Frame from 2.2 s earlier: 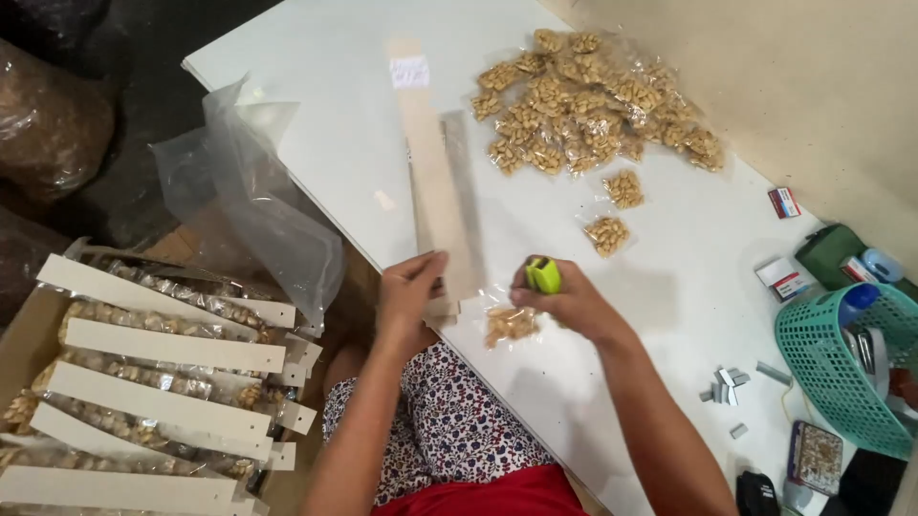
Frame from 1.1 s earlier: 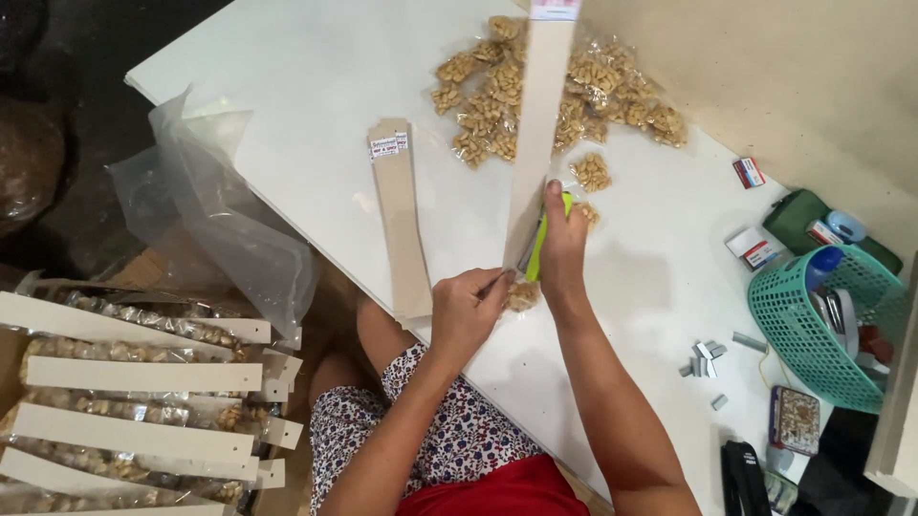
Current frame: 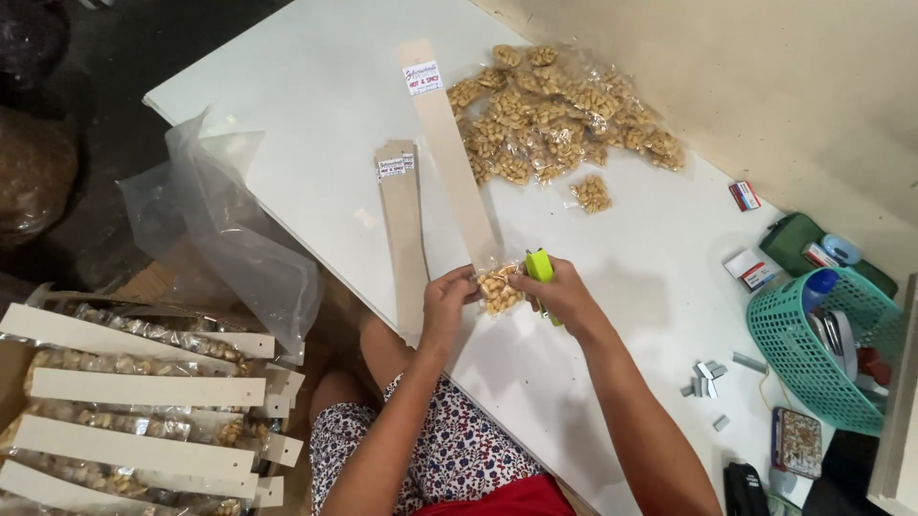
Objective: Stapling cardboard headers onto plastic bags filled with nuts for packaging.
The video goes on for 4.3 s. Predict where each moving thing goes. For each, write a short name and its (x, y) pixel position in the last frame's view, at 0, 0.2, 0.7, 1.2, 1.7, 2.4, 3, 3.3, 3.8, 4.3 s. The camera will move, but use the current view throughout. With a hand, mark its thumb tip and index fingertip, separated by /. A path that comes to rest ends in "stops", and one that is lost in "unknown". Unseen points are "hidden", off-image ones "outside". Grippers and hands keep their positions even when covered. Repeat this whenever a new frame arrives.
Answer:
lime green stapler: (542, 278) (543, 277) (547, 234) (529, 237) (589, 214) (537, 268) (536, 238) (529, 238) (483, 134) (554, 252)
labeled cardboard strip: (453, 165) (458, 160) (517, 146) (489, 166) (468, 207) (461, 201) (512, 192) (511, 193) (467, 231) (468, 244)
small bag of nuts: (498, 288) (499, 289) (522, 297) (520, 297) (503, 314) hidden hidden hidden hidden hidden
small bag of nuts: (590, 192) (590, 192) (590, 192) (590, 192) (585, 235) (494, 288) (520, 298) (518, 301) (506, 305) (501, 318)
left hand: (478, 280)/(479, 271) (491, 266)/(490, 267) (511, 280)/(516, 280) (507, 275)/(514, 277) (482, 281)/(480, 281) (465, 280)/(476, 272) (506, 280)/(515, 279) (504, 283)/(514, 286) (481, 292)/(482, 318) (479, 298)/(468, 291)
right hand: (510, 280)/(518, 280) (512, 282)/(519, 280) (558, 187)/(536, 214) (521, 192)/(521, 222) (586, 225)/(589, 206) (512, 280)/(514, 278) (537, 189)/(527, 217) (517, 197)/(516, 230) (487, 148)/(485, 98) (573, 258)/(532, 221)

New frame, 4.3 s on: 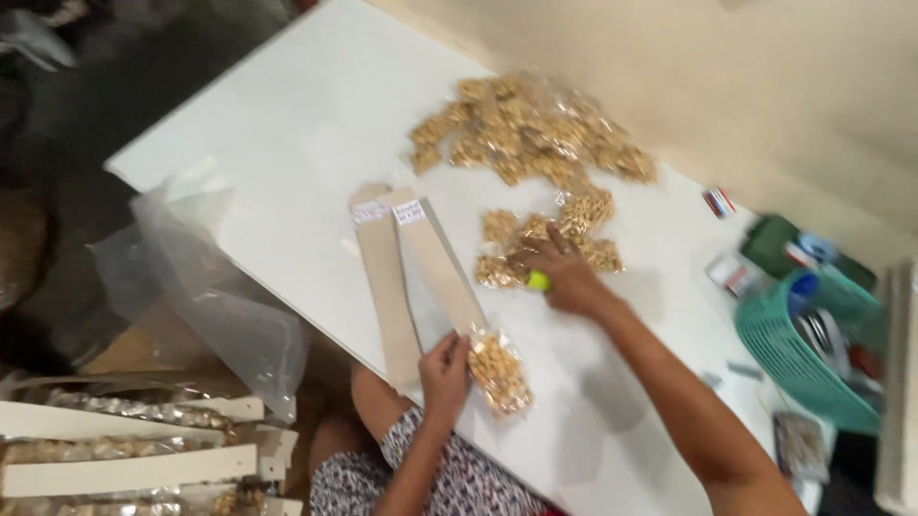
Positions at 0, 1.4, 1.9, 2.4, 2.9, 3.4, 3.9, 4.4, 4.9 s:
lime green stapler: (538, 281) (553, 309) (529, 301) (586, 252) (550, 319) (564, 305) (540, 295) (607, 274) (585, 261)
labeled cardboard strip: (450, 284) (476, 285) (509, 283) (475, 304) (474, 301) (500, 305) (523, 290) (488, 317) (482, 319)
small bag of nuts: (498, 269) (502, 367) (520, 372) (504, 368) hidden hidden hidden hidden hidden
small bag of nuts: hidden hidden hidden hidden (503, 350) (510, 361) (522, 363) (505, 364) (498, 364)
small bag of nuts: hidden hidden hidden hidden (585, 295) (585, 295) (585, 295) (585, 295) (563, 307)
left hand: (467, 339)/(455, 330) (485, 341)/(494, 343) (506, 355)/(514, 350) (481, 342)/(482, 340) (461, 330)/(476, 335) (502, 335)/(506, 337) (515, 334)/(519, 336) (486, 331)/(485, 331) (475, 331)/(477, 328)
right hand: (557, 285)/(511, 253) (530, 293)/(533, 297) (516, 257)/(512, 281) (569, 270)/(592, 244) (521, 341)/(519, 305) (532, 284)/(542, 286) (528, 237)/(525, 259) (585, 292)/(610, 287) (572, 274)/(577, 267)

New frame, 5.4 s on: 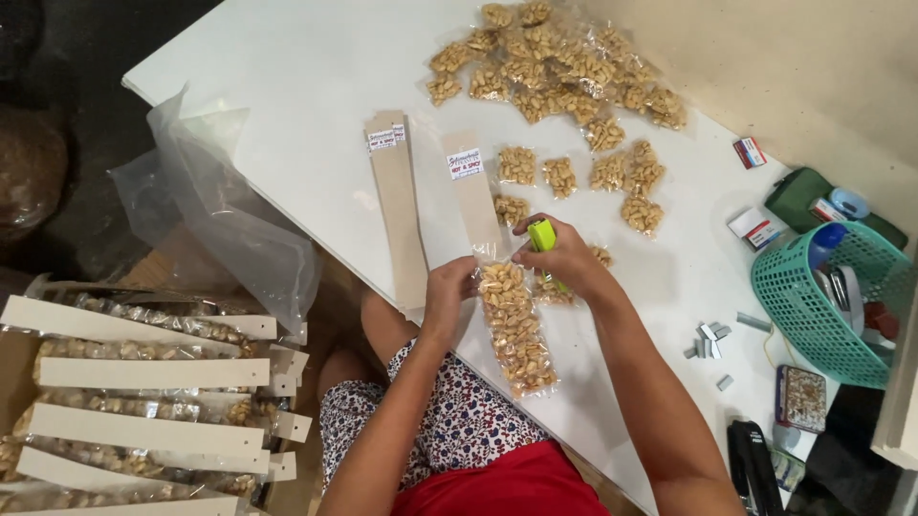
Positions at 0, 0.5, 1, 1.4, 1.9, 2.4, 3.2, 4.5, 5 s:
lime green stapler: (542, 241) (544, 225) (579, 217) (631, 244) (557, 246) (550, 218) (582, 252) (575, 243) (568, 241)
labeled cardboard strip: (491, 247) (514, 240) (506, 255) (494, 259) (500, 239) (526, 236) (500, 255) (490, 256) (507, 254)
small bag of nuts: (502, 282) (532, 286) (527, 288) (512, 293) hidden hidden hidden hidden hidden
small bag of nuts: (597, 257) (597, 257) (594, 259) (592, 261) (515, 284) (536, 288) hidden hidden hidden
small bag of nuts: hidden hidden (544, 261) (544, 261) hidden hidden (528, 295) (510, 297) hidden
small bag of nuts: hidden hidden (557, 290) (557, 290) (557, 290) (557, 290) (557, 290) (557, 290) (525, 300)
left hand: (480, 259)/(490, 261) (511, 267)/(522, 272) (502, 270)/(508, 273) (483, 265)/(489, 265) (495, 256)/(502, 262) (525, 265)/(528, 267) (488, 266)/(494, 261) (490, 271)/(496, 276) (492, 266)/(497, 259)
right hand: (517, 260)/(517, 231) (546, 168)/(527, 202) (545, 219)/(559, 222) (596, 258)/(609, 255) (524, 247)/(541, 252) (538, 163)/(532, 200) (545, 267)/(540, 248) (565, 270)/(578, 254) (535, 265)/(538, 247)

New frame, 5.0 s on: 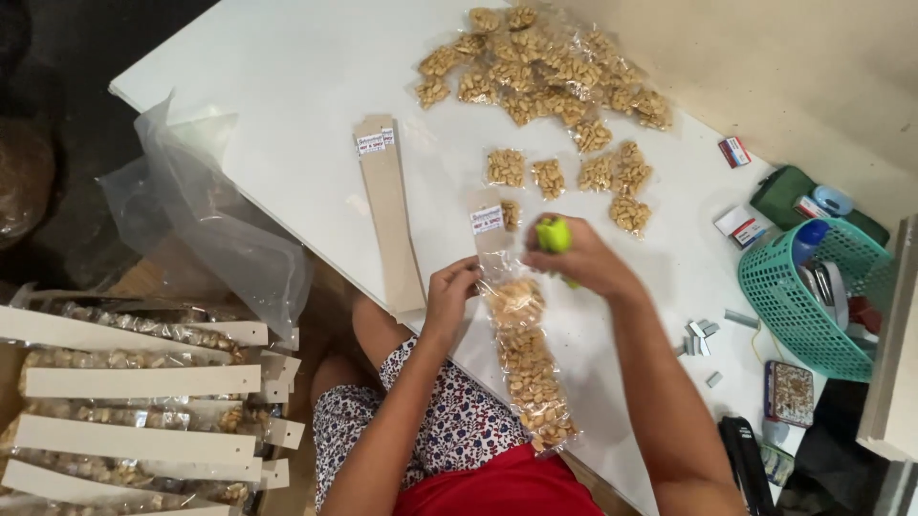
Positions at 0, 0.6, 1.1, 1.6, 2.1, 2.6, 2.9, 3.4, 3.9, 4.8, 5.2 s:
lime green stapler: (555, 241) (540, 224) (598, 200) (563, 252) (548, 259) (553, 218) (544, 222) (587, 276) (568, 299) (511, 196) (507, 258)
labeled cardboard strip: (496, 255) (517, 242) (505, 250) (484, 248) (497, 243) (526, 242) (524, 251) outside outside outside outside
labeled cardboard strip: (390, 212) (390, 212) (390, 212) (390, 212) (390, 212) (390, 212) (390, 212) (390, 212) (390, 212) (385, 214) (373, 182)
small bag of nuts: (628, 214) (628, 214) (628, 214) (508, 287) (508, 279) (531, 288) (531, 298) outside hidden hidden hidden
small bag of nuts: (509, 215) (509, 215) (509, 215) (509, 215) (509, 215) (509, 215) (509, 215) (509, 215) (509, 215) (496, 234) (469, 291)
left hand: (481, 267)/(487, 260) (512, 265)/(518, 263) (496, 273)/(499, 275) (475, 268)/(480, 263) (490, 286)/(498, 271) (516, 265)/(521, 266) (518, 272)/(523, 274) outside outside (389, 272)/(374, 271) (390, 260)/(387, 254)
right hand: (523, 265)/(526, 247) (544, 175)/(532, 204) (552, 196)/(577, 201) (531, 269)/(536, 260) (521, 270)/(521, 264) (565, 169)/(536, 203) (540, 173)/(530, 213) (569, 237)/(568, 254) (549, 275)/(546, 281) (502, 227)/(519, 204) (478, 282)/(476, 273)

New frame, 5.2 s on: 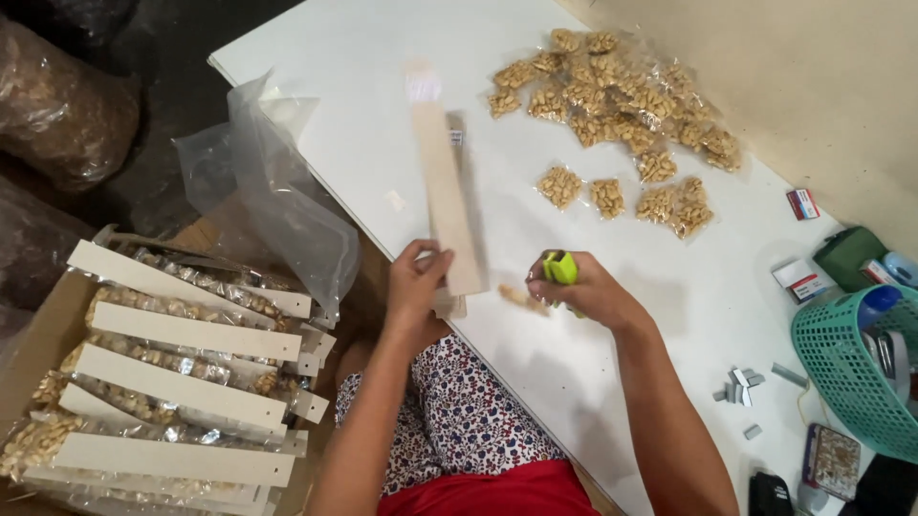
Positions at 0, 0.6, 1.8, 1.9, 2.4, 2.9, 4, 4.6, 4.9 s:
lime green stapler: (562, 272) (568, 262) (611, 205) (596, 232) (613, 283) (586, 246) (672, 189) (590, 262) (582, 265)
labeled cardboard strip: (443, 179) (510, 148) (482, 177) (480, 170) (484, 144) (523, 143) (528, 207) (505, 183) (515, 166)
small bag of nuts: (521, 298) (524, 303) (521, 293) (516, 286) (511, 274) hidden hidden hidden hidden
small bag of nuts: (607, 196) (607, 196) (595, 222) (580, 246) (572, 304) (544, 284) (553, 322) hidden hidden
small bag of nuts: hidden hidden hidden hidden hidden hidden (658, 211) (536, 274) (539, 276)
left hand: (450, 255)/(446, 250) (515, 276)/(510, 271) (505, 269)/(499, 258) (501, 263)/(493, 253) (497, 252)/(495, 241) (537, 256)/(538, 258) (539, 290)/(536, 281) (513, 267)/(517, 256) (533, 254)/(535, 257)
right hand: (530, 291)/(528, 282) (526, 273)/(536, 257) (598, 214)/(618, 205) (585, 238)/(602, 220) (587, 298)/(578, 288) (549, 257)/(556, 235) (659, 196)/(681, 177) (560, 265)/(560, 262) (552, 267)/(557, 266)

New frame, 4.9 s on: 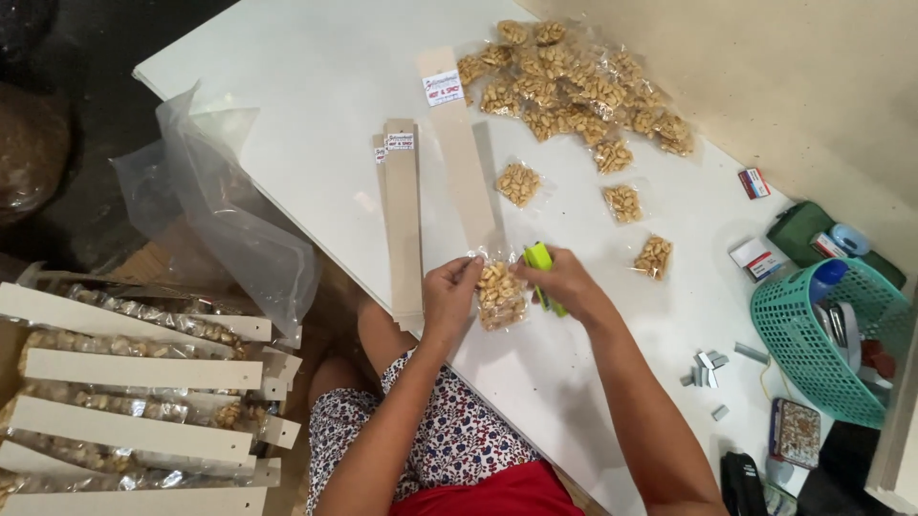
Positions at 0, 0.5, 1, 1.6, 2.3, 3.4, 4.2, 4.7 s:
lime green stapler: (541, 267) (543, 233) (540, 203) (533, 236) (531, 232) (543, 252) (536, 234) (649, 257)
labeled cardboard strip: (463, 172) (536, 171) (462, 209) (476, 206) (512, 195) (478, 227) (521, 223) (484, 249)
small bag of nuts: (516, 182) (516, 182) (517, 187) (498, 294) (517, 296) hidden hidden hidden
small bag of nuts: (498, 282) (519, 292) (497, 299) hidden hidden hidden hidden hidden
small bag of nuts: (621, 202) (621, 202) (621, 202) (621, 202) (621, 202) (506, 301) (521, 298) (506, 308)
small bag of nuts: (653, 255) (653, 255) (653, 255) (653, 255) (653, 255) (653, 255) (653, 255) (644, 281)
left hand: (488, 262)/(491, 264) (513, 270)/(519, 268) (474, 271)/(473, 271) (474, 265)/(482, 267) (505, 270)/(513, 273) (471, 257)/(483, 266) (508, 277)/(519, 276) (479, 272)/(483, 271)
right hand: (511, 272)/(517, 270) (554, 186)/(537, 211) (533, 218)/(548, 208) (513, 258)/(509, 244) (544, 190)/(523, 212) (517, 267)/(517, 257) (536, 181)/(525, 210) (634, 293)/(631, 278)

